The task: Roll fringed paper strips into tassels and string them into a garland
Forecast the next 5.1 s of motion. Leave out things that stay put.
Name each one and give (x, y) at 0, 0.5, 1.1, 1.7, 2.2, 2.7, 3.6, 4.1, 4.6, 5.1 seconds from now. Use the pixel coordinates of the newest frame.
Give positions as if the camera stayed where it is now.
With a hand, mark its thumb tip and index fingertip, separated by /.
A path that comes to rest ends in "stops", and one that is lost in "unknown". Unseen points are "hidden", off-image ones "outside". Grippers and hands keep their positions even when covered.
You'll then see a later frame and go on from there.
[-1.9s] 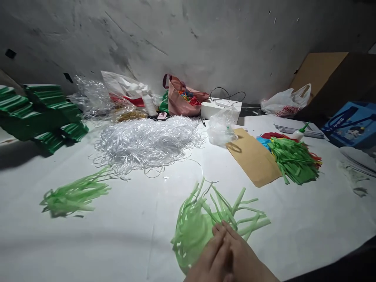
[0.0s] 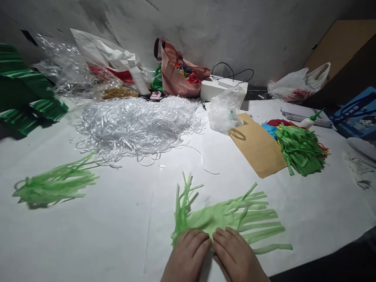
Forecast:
light green fringed paper sheet: (211, 223) (205, 222) (204, 218) (205, 218) (203, 219) (200, 227) (204, 223) (200, 223) (202, 229) (205, 226)
left hand: (206, 250)/(215, 241) (189, 221)/(194, 226) (187, 216)/(190, 223) (186, 217)/(190, 221) (192, 229)/(199, 221) (179, 234)/(186, 223) (189, 226)/(192, 232) (188, 221)/(191, 224) (192, 232)/(197, 237) (188, 227)/(193, 231)
right hand: (221, 254)/(212, 247) (217, 216)/(215, 224) (217, 219)/(214, 209) (219, 206)/(217, 205) (213, 229)/(206, 230) (217, 234)/(208, 232) (218, 214)/(219, 224) (210, 226)/(205, 226) (213, 230)/(210, 237) (220, 216)/(219, 221)

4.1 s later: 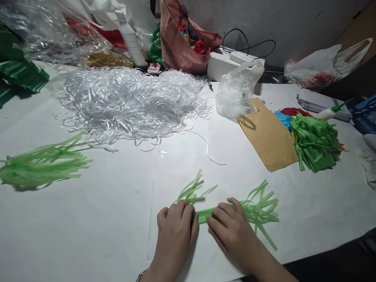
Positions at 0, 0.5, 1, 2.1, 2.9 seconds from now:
light green fringed paper sheet: (204, 216) (207, 222) (210, 219) (214, 219) (217, 269)
left hand: (192, 213)/(195, 216) (196, 225)/(202, 231) (192, 219)/(197, 223) (194, 218)/(203, 221) (224, 280)/(221, 263)
right hand: (215, 220)/(210, 220) (218, 223)/(215, 229) (226, 210)/(224, 215) (228, 215)/(224, 221) (242, 279)/(218, 269)

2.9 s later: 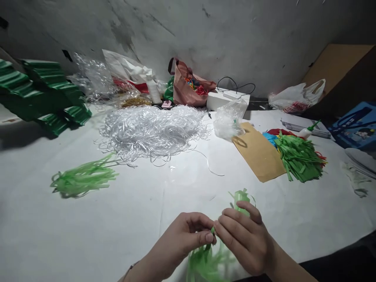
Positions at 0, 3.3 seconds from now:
left hand: (217, 238)/(216, 233) (215, 180)/(215, 182)

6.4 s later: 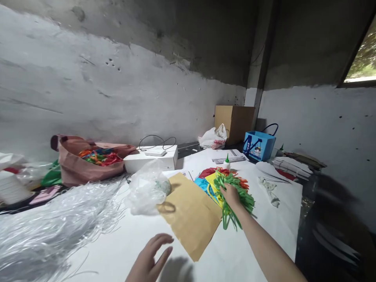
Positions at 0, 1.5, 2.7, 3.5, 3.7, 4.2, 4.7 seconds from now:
stack of yellow fringed paper: (213, 185) outside hidden hidden hidden hidden hidden
stack of dark green fringed paper: (235, 196) (245, 205) stops

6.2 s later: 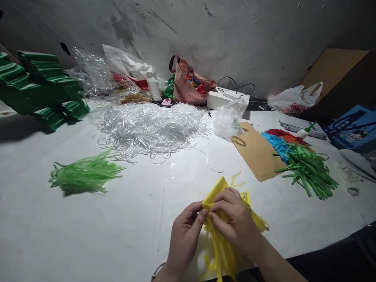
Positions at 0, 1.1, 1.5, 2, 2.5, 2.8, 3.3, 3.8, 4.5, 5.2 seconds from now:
stack of yellow fringed paper: (223, 223) (225, 231) (226, 230) (213, 188) (266, 157) stops
yellow fringed paper sheet: hidden hidden (242, 216) (315, 206) outside (322, 212) (215, 196) (203, 205) (199, 201) (199, 203)
left hand: (206, 211)/(208, 202) (207, 212)/(212, 197) (206, 214)/(216, 212) (220, 156)/(211, 155) (282, 143)/(274, 136) (302, 204)/(317, 201) (200, 212)/(211, 204) (203, 205)/(202, 192) (156, 212)/(176, 197) (185, 219)/(192, 217)
right hand: (213, 211)/(211, 217) (224, 198)/(215, 195) (241, 190)/(230, 193) (360, 214)/(358, 211) outside (339, 215)/(327, 197) (219, 188)/(213, 174) (217, 188)/(209, 178) (229, 202)/(211, 190) (217, 218)/(207, 213)

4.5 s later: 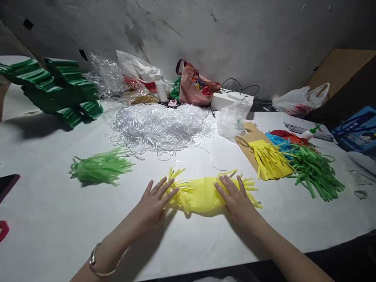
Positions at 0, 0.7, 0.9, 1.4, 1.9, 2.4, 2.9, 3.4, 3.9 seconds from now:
yellow fringed paper sheet: (203, 195) (202, 197) (203, 198) (209, 200) (210, 200) (211, 199) (208, 196) (208, 194) (205, 195)
left hand: (163, 204)/(181, 191) (189, 211)/(195, 210) (192, 214)/(197, 209) (202, 218)/(205, 216) (203, 211)/(204, 216) (201, 209)/(205, 213) (198, 192)/(198, 199) (198, 186)/(197, 191) (183, 181)/(187, 181)
right hand: (231, 198)/(214, 186) (219, 212)/(210, 207) (219, 210)/(211, 209) (218, 212)/(219, 218) (212, 212)/(211, 207) (221, 206)/(217, 199) (218, 189)/(219, 195) (217, 188)/(216, 191) (212, 207)/(206, 204)

